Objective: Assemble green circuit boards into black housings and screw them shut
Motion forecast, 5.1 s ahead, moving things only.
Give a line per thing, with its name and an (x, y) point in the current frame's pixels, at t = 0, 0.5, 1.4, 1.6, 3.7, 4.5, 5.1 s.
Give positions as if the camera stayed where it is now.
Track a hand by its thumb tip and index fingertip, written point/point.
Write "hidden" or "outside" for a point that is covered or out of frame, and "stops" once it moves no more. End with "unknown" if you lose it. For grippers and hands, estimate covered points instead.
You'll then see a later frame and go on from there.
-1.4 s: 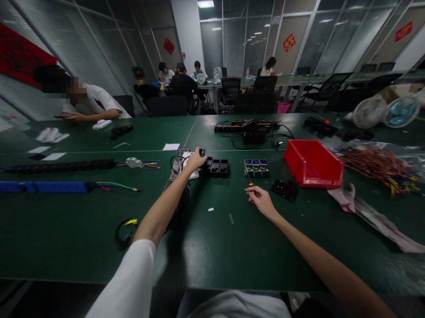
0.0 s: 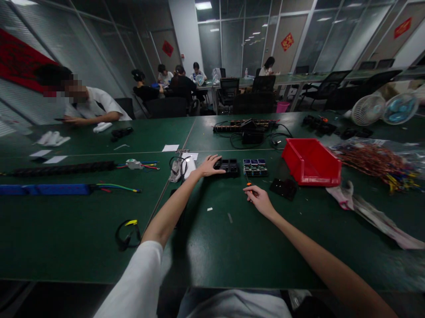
orange-handled screwdriver: (249, 185) (250, 185) (251, 184) (259, 180) hidden (249, 192) (266, 196)
left hand: (223, 172)/(221, 157) (229, 178)/(227, 160) (241, 178)/(241, 160) (251, 178)/(252, 160) (225, 182)/(223, 163) (230, 196)/(233, 183) (231, 201)/(234, 193)
right hand: (247, 192)/(244, 191) (247, 192)/(244, 191) (249, 191)/(245, 190) (256, 187)/(253, 186) unknown

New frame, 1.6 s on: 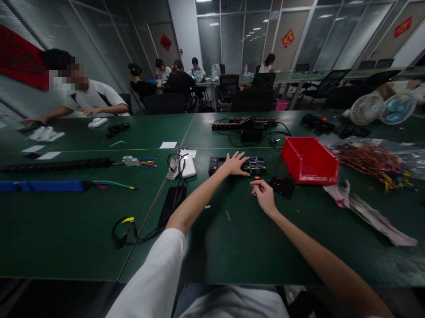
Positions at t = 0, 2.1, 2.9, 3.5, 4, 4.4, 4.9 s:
orange-handled screwdriver: (257, 178) hidden (248, 190) (264, 194) (272, 198) stops
left hand: (249, 176)/(250, 158) (223, 180)/(221, 160) (228, 194)/(231, 181) (229, 199)/(232, 190) (233, 184)/(237, 174) (234, 180)/(237, 162) (236, 183)/(238, 163)

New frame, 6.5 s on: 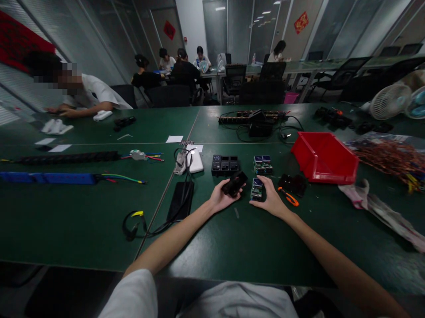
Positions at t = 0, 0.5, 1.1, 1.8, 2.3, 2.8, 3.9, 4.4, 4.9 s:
black plastic housing: (234, 185) (234, 185) (237, 187) (239, 192) (238, 193) (239, 194) (239, 191) stops
left hand: (230, 180)/(241, 179) (229, 179)/(239, 176) (232, 180)/(243, 180) (234, 183)/(244, 183) (236, 185)/(243, 185) (236, 185)/(244, 185) (238, 185)/(244, 184) (237, 187)/(242, 187) (240, 188)/(244, 183)

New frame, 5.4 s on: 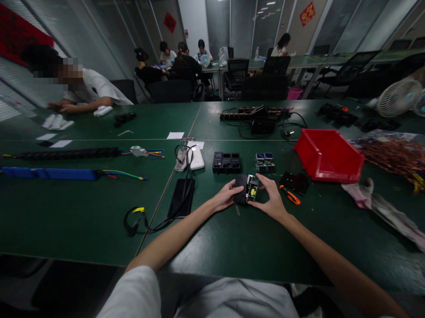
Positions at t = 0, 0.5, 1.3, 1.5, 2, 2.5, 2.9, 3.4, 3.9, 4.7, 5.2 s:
left hand: (243, 188)/(246, 181) (245, 191)/(246, 181) (245, 192)/(248, 186) (241, 184)/(248, 185) (241, 183)/(248, 183) (244, 196)/(246, 177) (244, 197)/(246, 177) (245, 196)/(246, 176) stops
right hand: (251, 201)/(258, 176) (250, 203)/(257, 177) (249, 205)/(255, 179) stops

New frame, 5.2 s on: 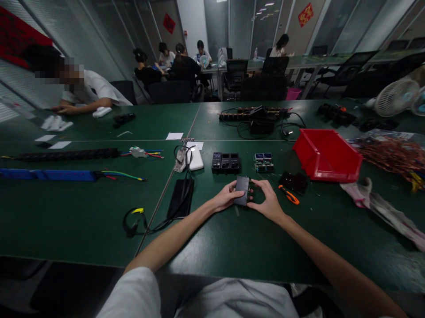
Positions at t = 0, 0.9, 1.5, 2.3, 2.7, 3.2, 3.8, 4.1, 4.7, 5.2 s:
black plastic housing: (242, 190) (242, 191) (241, 194) (250, 190) stops
left hand: (245, 193)/(248, 182) (244, 192)/(248, 183) (242, 188)/(249, 193) (247, 198)/(252, 188) stops
right hand: (248, 202)/(252, 180) (247, 202)/(250, 181) (255, 191)/(255, 176) (260, 185)/(259, 180) (257, 188)/(257, 178) (257, 188)/(258, 178) (258, 187)/(258, 179) (258, 187)/(258, 179) (262, 184)/(259, 180) (262, 184)/(259, 180)

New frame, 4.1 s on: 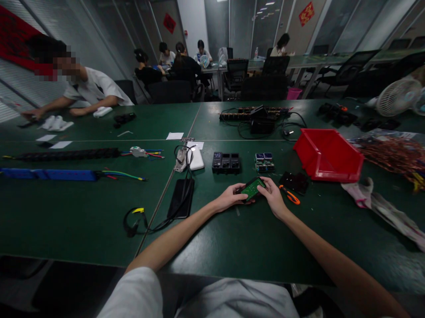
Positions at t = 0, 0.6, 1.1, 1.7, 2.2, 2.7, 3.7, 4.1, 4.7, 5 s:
black plastic housing: (252, 190) (251, 191) (251, 191) (251, 190) (251, 190) (251, 190) (246, 191) (245, 188) (242, 188) (250, 187)
green circuit board with display: (252, 190) (252, 190) (252, 190) (252, 190) (252, 190) (251, 189) (246, 190) (244, 187) (242, 187) (249, 187)
left hand: (250, 196)/(252, 187) (250, 197)/(252, 187) (250, 198)/(252, 187) (250, 198)/(252, 186) (250, 199)/(251, 186) (250, 199)/(251, 186) (245, 190)/(246, 184) (240, 183)/(244, 177) (244, 192)/(238, 173) (239, 183)/(242, 177)
right hand: (259, 186)/(259, 179) (262, 184)/(260, 180) (263, 184)/(260, 179) (262, 184)/(260, 179) (262, 184)/(259, 180) (262, 185)/(261, 180) (254, 191)/(253, 180) (249, 199)/(254, 176) (249, 202)/(249, 181) (253, 197)/(252, 183)

